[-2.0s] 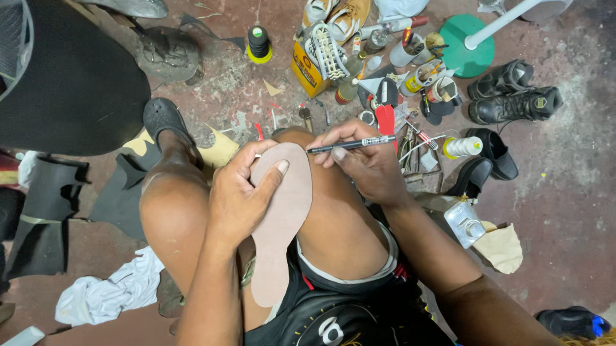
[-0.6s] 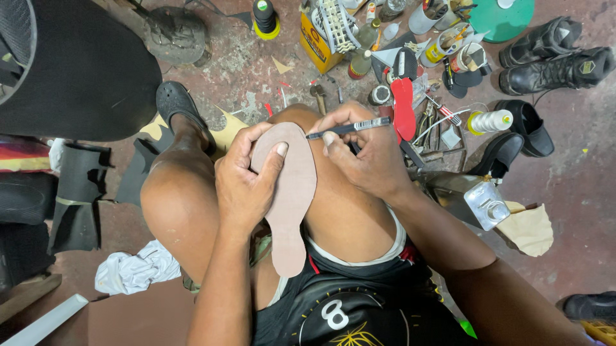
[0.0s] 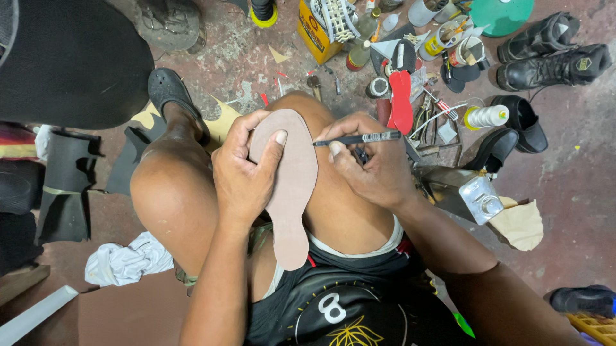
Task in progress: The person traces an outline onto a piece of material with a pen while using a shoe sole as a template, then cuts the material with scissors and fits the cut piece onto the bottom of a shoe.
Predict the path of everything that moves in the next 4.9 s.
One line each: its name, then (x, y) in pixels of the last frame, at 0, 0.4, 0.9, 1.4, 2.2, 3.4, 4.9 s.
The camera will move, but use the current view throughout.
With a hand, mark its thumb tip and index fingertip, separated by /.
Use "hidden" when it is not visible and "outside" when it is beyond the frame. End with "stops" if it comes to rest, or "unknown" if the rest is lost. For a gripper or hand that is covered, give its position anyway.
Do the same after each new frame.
pinkish-beige insole piece: (288, 183) (287, 184) (287, 184) (289, 183) (291, 173) (295, 165) (292, 174)
black pen: (357, 138) (345, 112) (344, 108) (353, 128) (357, 141) (359, 133) (364, 160)
left hand: (280, 135)/(268, 115) (281, 136)/(267, 117) (283, 136)/(269, 116) (280, 133)/(267, 114) (270, 123)/(257, 108) (274, 114)/(261, 108) (269, 121)/(266, 118)
right hand: (334, 150)/(331, 139) (320, 122)/(318, 112) (320, 114)/(317, 105) (328, 134)/(326, 124) (334, 145)/(333, 140) (333, 137)/(334, 128) (337, 164)/(340, 154)

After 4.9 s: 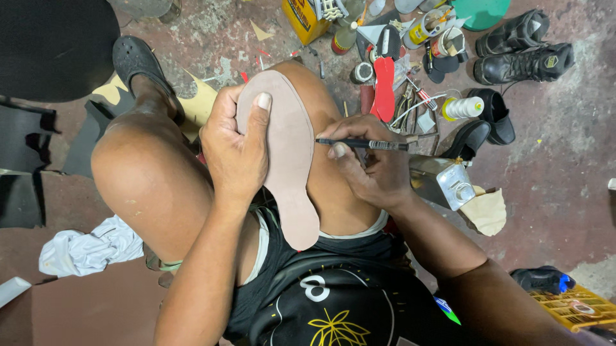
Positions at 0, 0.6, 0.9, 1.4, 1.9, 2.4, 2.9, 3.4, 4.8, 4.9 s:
pinkish-beige insole piece: (286, 156) (283, 158) (281, 160) (269, 187) (266, 195) (263, 195) (259, 197) (243, 186) (61, 109) (60, 111)
black pen: (362, 143) (355, 125) (348, 105) (345, 108) (345, 115) (341, 114) (346, 90) (337, 102) (252, 42) (275, 38)
left hand: (264, 98)/(259, 95) (268, 100)/(261, 94) (269, 101)/(263, 94) (276, 122)/(263, 131) (277, 136)/(265, 144) (276, 133)/(267, 140) (277, 136)/(261, 145) (295, 140)/(260, 129) (156, 78)/(136, 60) (157, 90)/(130, 64)
right hand: (334, 146)/(337, 136) (330, 128)/(328, 117) (323, 109)/(323, 100) (322, 115)/(321, 106) (319, 119)/(318, 110) (315, 119)/(314, 109) (325, 93)/(321, 85) (317, 120)/(317, 122) (229, 71)/(224, 49) (241, 71)/(238, 42)

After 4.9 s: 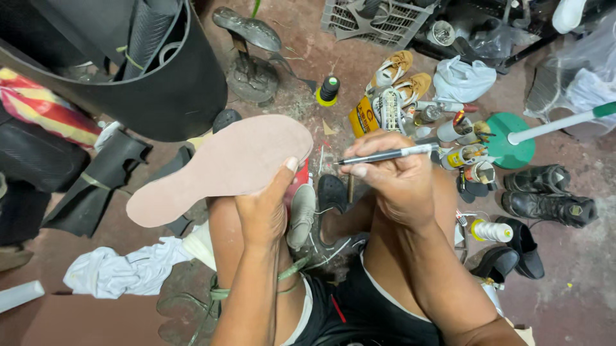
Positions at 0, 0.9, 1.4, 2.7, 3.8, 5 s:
pinkish-beige insole piece: (225, 165) (297, 195) (295, 205) (292, 198) (293, 186) (310, 169)
black pen: (387, 155) (435, 221) (417, 220) (422, 216) (417, 211) (416, 209)
left hand: (290, 165)/(277, 146) (356, 211)/(353, 201) (352, 209)/(349, 203) (352, 211)/(348, 203) (351, 209)/(346, 201) (349, 196)/(342, 185)
right hand: (357, 168)/(361, 151) (405, 213)/(405, 205) (389, 213)/(392, 202) (393, 208)/(396, 199) (389, 206)/(389, 197) (387, 208)/(387, 200)

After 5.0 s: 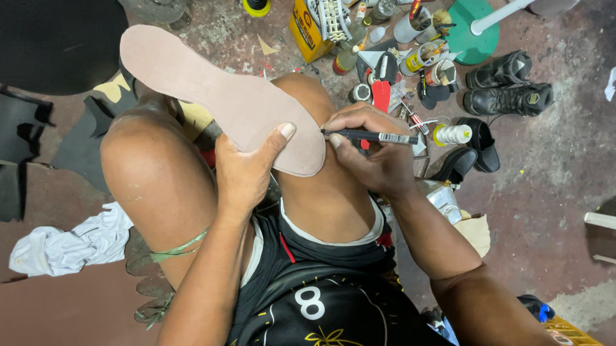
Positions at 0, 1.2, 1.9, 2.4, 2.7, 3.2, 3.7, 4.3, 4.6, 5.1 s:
pinkish-beige insole piece: (231, 101) (245, 100) (260, 102) (256, 99) (263, 102) (266, 105) (265, 104) (269, 105) (267, 104) (278, 133)
black pen: (370, 136) (360, 130) (359, 120) (359, 123) (369, 129) (362, 149) (358, 141) (360, 142) (360, 132) (366, 159)
left hand: (288, 130)/(279, 117) (294, 139)/(288, 125) (283, 123)/(281, 115) (280, 123)/(278, 116) (274, 122)/(276, 114) (277, 123)/(269, 108) (277, 122)/(266, 102) (279, 123)/(270, 104) (279, 122)/(272, 109) (286, 136)/(272, 122)
right hand: (335, 138)/(333, 129) (328, 135)/(326, 124) (325, 126)/(325, 115) (326, 128)/(325, 118) (337, 132)/(335, 122) (327, 146)/(329, 136) (324, 138)/(327, 127) (327, 138)/(327, 126) (328, 129)/(328, 119) (333, 153)/(336, 141)

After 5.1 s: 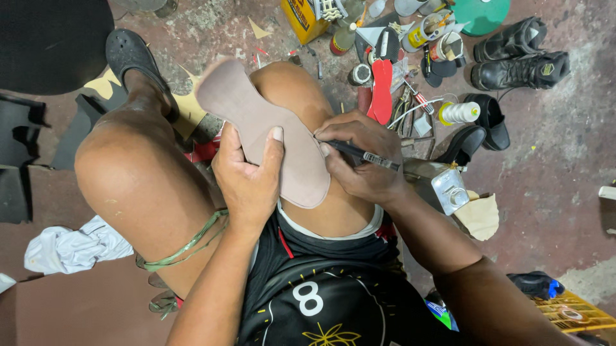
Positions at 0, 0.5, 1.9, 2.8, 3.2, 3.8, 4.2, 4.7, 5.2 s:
pinkish-beige insole piece: (267, 130) (258, 125) (265, 126) (264, 123) (266, 122) (269, 124) (269, 124) (268, 125) (237, 100)
black pen: (358, 153) (354, 148) (356, 151) (349, 142) (349, 140) (345, 129) (342, 127) (342, 127) (400, 76)
left hand: (275, 132)/(260, 118) (276, 132)/(258, 112) (276, 134)/(264, 110) (277, 130)/(265, 120) (277, 131)/(268, 123) (280, 134)/(269, 120) (279, 132)/(270, 116) (278, 133)/(270, 116) (241, 108)/(236, 119)
right hand: (325, 148)/(326, 136) (319, 142)/(319, 131) (321, 151)/(320, 137) (317, 144)/(313, 130) (314, 143)/(311, 130) (309, 132)/(308, 122) (304, 130)/(304, 120) (304, 129)/(301, 117) (371, 80)/(368, 76)

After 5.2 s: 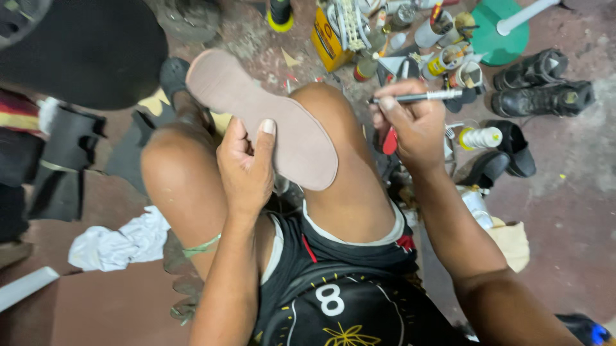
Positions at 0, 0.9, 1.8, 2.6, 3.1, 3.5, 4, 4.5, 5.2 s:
pinkish-beige insole piece: (267, 117) (196, 89) (207, 77) (236, 73) (239, 69) (204, 69) (175, 39) (188, 34) outside
black pen: (414, 97) (395, 139) (373, 109) (373, 109) (373, 109) (373, 109) hidden hidden hidden
black-handled scissors: hidden hidden (386, 133) (386, 133) (401, 120) (416, 107) (440, 87) (319, 113) (242, 95)
left hand: (269, 124)/(265, 133) (195, 109)/(200, 114) (186, 104)/(195, 103) (220, 90)/(218, 80) (212, 87)/(221, 70) (194, 83)/(200, 68) (171, 55)/(174, 32) (187, 32)/(191, 10) outside
right hand: (386, 100)/(383, 97) (412, 134)/(405, 133) (370, 147)/(378, 146) (362, 155)/(371, 161) (341, 148)/(347, 155) (348, 139)/(343, 148) (451, 70)/(436, 77) (261, 89)/(239, 70) (277, 66)/(258, 84)

